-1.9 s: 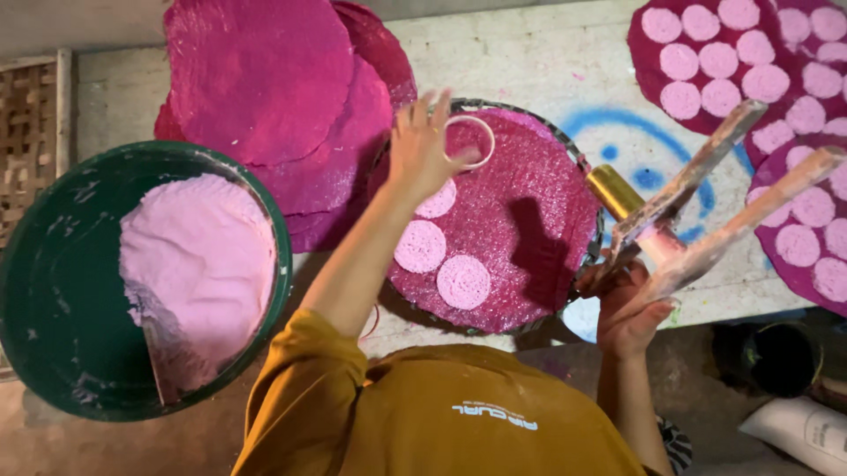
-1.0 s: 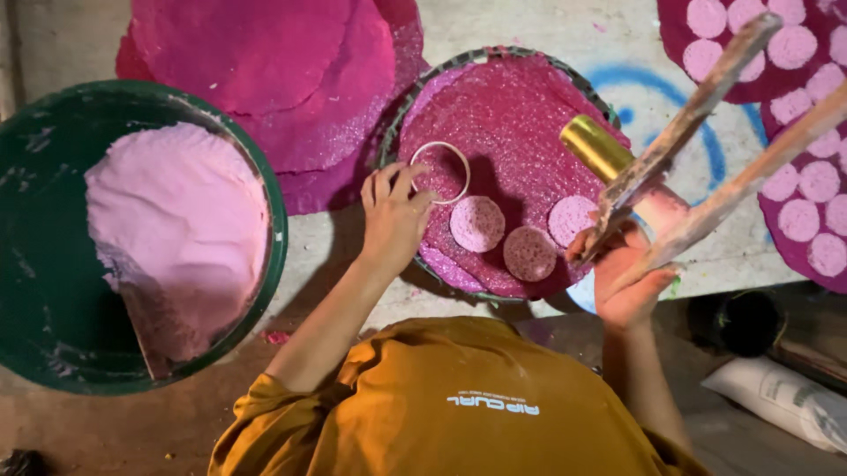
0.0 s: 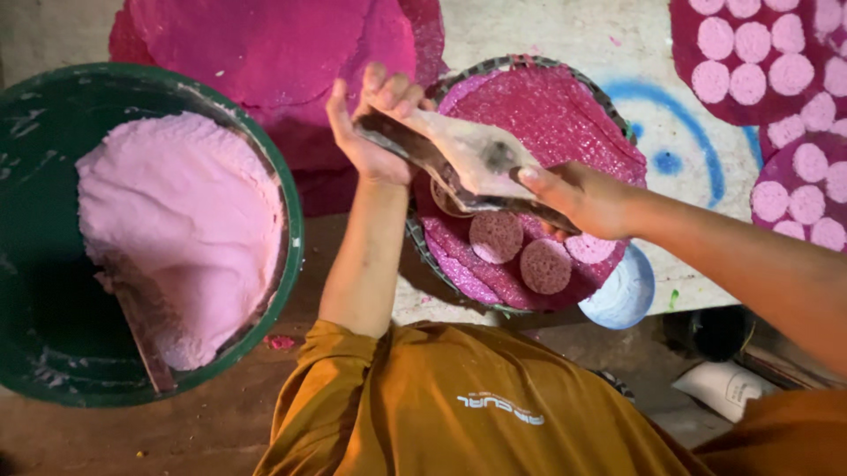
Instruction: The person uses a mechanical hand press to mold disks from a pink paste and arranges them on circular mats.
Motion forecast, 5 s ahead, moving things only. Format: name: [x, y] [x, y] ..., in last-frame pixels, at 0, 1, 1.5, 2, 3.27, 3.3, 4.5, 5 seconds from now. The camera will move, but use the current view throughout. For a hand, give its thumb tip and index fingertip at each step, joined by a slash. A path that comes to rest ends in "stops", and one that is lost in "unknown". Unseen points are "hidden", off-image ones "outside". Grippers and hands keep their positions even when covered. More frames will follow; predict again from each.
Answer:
wooden hand press with brass barrel: [479, 165] [503, 149] [479, 158] [628, 197] [691, 239] [693, 239] outside [14, 354]
pale ring mold: [458, 189] [458, 189] [458, 189] [458, 195] [460, 172] [469, 162] [538, 100] [538, 100]
left hand: [335, 86]/[370, 97] [379, 65]/[401, 78] [349, 56]/[402, 72] [457, 231]/[463, 153] [472, 210]/[463, 123] [477, 203]/[468, 115] [297, 447]/[309, 415] [53, 396]/[92, 355]
right hand: [528, 173]/[550, 227] [542, 162]/[544, 190] [528, 175]/[512, 185] [679, 268]/[608, 243] [718, 299]/[651, 254] [719, 300]/[651, 255] outside outside

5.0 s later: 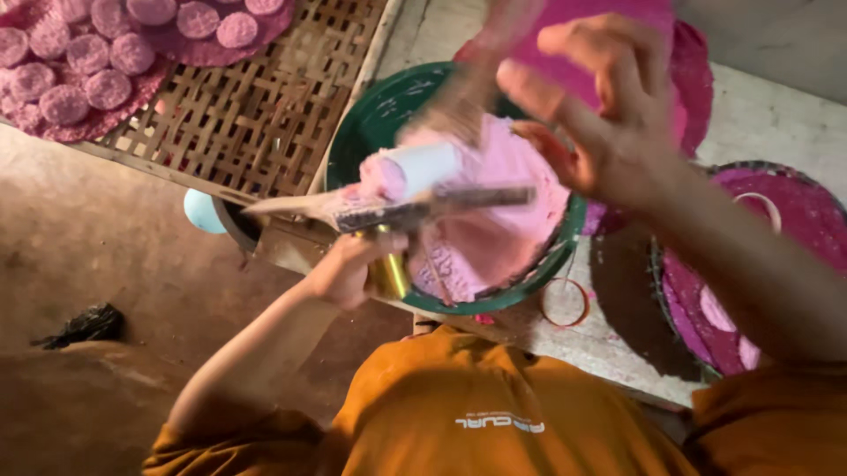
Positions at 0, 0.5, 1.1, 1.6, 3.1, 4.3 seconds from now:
wooden hand press with brass barrel: [390, 201] [353, 183] [350, 175] [397, 196] [414, 157] [433, 221]
narrow spatula with wooden handle: hidden [450, 198] [471, 246] [557, 217] [510, 224] [579, 228]
left hand: [399, 242]/[421, 230] [373, 183]/[325, 143] [369, 170]/[322, 129] [429, 179]/[406, 152] [435, 172]/[376, 107] [463, 224]/[447, 162]
right hand: [524, 125]/[534, 75] [462, 192]/[465, 194] [491, 267]/[459, 251] [608, 232]/[571, 213] [540, 245]/[523, 218] [490, 244]/[477, 221]

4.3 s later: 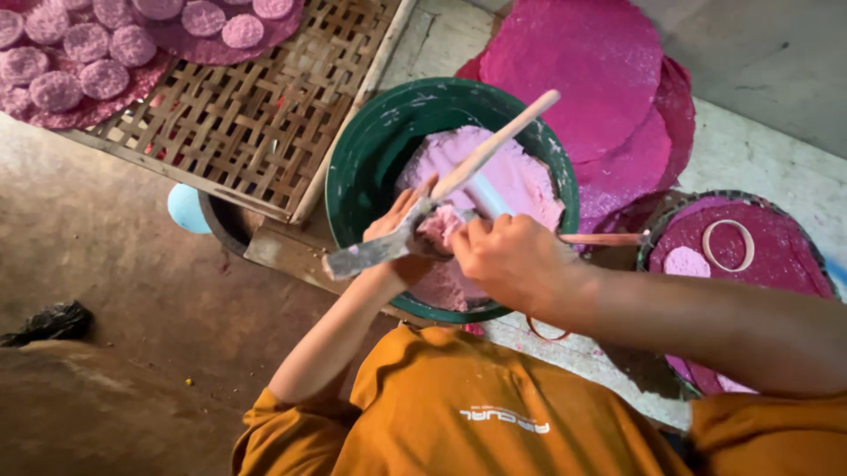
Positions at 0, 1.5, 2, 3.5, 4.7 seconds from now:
wooden hand press with brass barrel: [421, 222] [369, 135] [537, 236] [779, 340] [743, 299]
round tray topped with a magenta mat: [738, 291] [738, 291] [738, 291] [660, 280] [723, 280]
narrow spatula with wooden handle: [562, 238] [456, 236] hidden [532, 228] [532, 228]
left hand: [450, 228]/[439, 165] [386, 149]/[341, 105] [503, 290]/[524, 273] [551, 238]/[554, 213] [695, 209]/[725, 195]
right hand: [477, 247]/[465, 225] [477, 253]/[471, 231] [663, 230]/[623, 147] [786, 423]/[722, 360] [811, 349]/[732, 359]

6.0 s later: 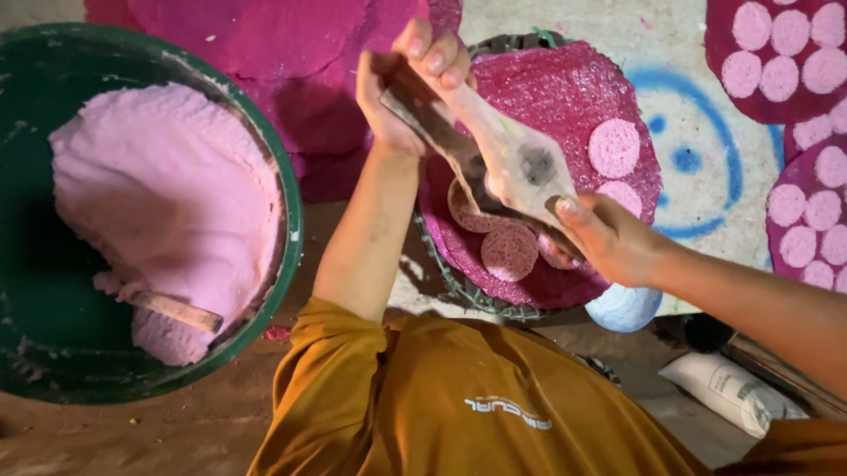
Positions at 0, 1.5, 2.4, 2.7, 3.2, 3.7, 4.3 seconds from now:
wooden hand press with brass barrel: [510, 165] [642, 178] [503, 120] [511, 125] [489, 118] [497, 107] [572, 126]
pale ring mold: [475, 204] [482, 158] [475, 156] stops
left hand: [368, 56]/[411, 67] [469, 205]/[474, 118] [350, 16]/[392, 36] [389, 46]/[411, 59] [366, 17]/[386, 37] [387, 4]/[406, 21] [451, 144]/[460, 110]
right hand: [565, 201]/[551, 243] [721, 262]/[629, 214] [556, 135]/[567, 190] [561, 139]/[571, 186] [531, 141]/[535, 168] [548, 126]/[549, 147] [631, 203]/[574, 189]

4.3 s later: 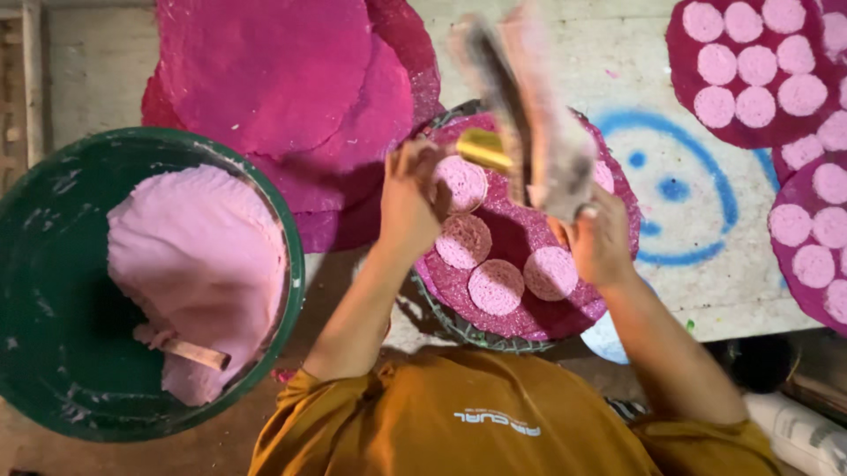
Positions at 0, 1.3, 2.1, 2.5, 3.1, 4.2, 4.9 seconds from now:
wooden hand press with brass barrel: [536, 152] [721, 239] outside [248, 405] [101, 334] outside [57, 312]
pale ring mold: [458, 184] [550, 189] [522, 215] stops
round tray topped with a magenta mat: [520, 225] [520, 225] [520, 225] [520, 225] [502, 215] hidden hidden
narrow spatula with wooden handle: [189, 350] [189, 350] [189, 350] [189, 350] [189, 350] [244, 309] [237, 310]
left hand: [437, 178]/[443, 150] [561, 228]/[548, 141] outside/[451, 454] [185, 449]/[245, 406] [155, 352]/[130, 345] [23, 330]/outside [87, 304]/[47, 290]
right hand: [593, 213]/[551, 208] [730, 291]/[672, 272] outside/[551, 475] [454, 366]/[464, 351] [437, 167]/[445, 138] [245, 309]/[242, 296] [274, 322]/[279, 342]

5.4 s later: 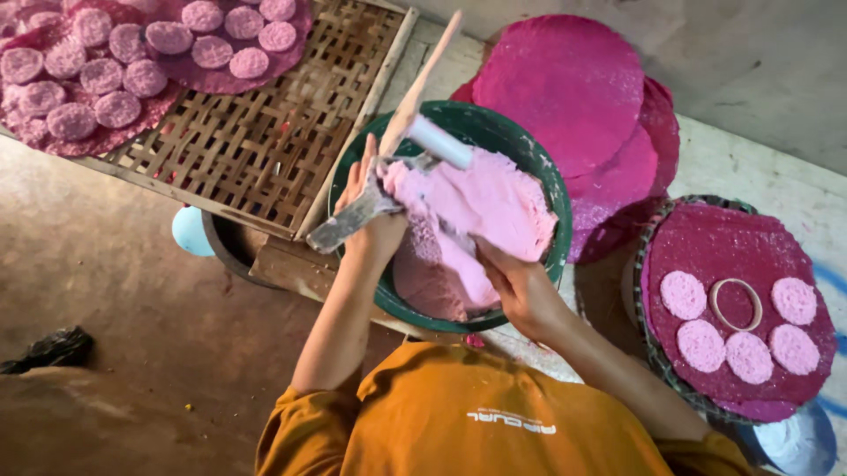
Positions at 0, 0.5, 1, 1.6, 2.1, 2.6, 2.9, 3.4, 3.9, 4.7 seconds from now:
wooden hand press with brass barrel: [390, 178] [395, 181] [400, 221] [372, 193] [392, 177] [394, 184] [427, 208] [411, 209] [381, 184] [551, 266]
narrow spatula with wooden handle: [466, 245] [486, 244] [506, 221] [458, 202] [464, 241] [498, 223] [589, 203] [587, 211] [464, 205] hidden
left hand: [407, 193]/[380, 140] [408, 194]/[388, 147] [431, 231]/[409, 173] [393, 199]/[360, 155] [403, 194]/[380, 157] [401, 185]/[381, 135] [443, 222]/[437, 184] [427, 219]/[415, 192] [397, 199]/[380, 164] [527, 314]/[537, 270]
right hand: [485, 267]/[475, 232] [507, 268]/[494, 237] [534, 221]/[510, 209] [515, 234]/[483, 192] [481, 263]/[470, 225] [518, 249]/[499, 220] [494, 230]/[485, 218] [491, 226]/[485, 212] [483, 226]/[466, 197] [683, 233]/[592, 183]

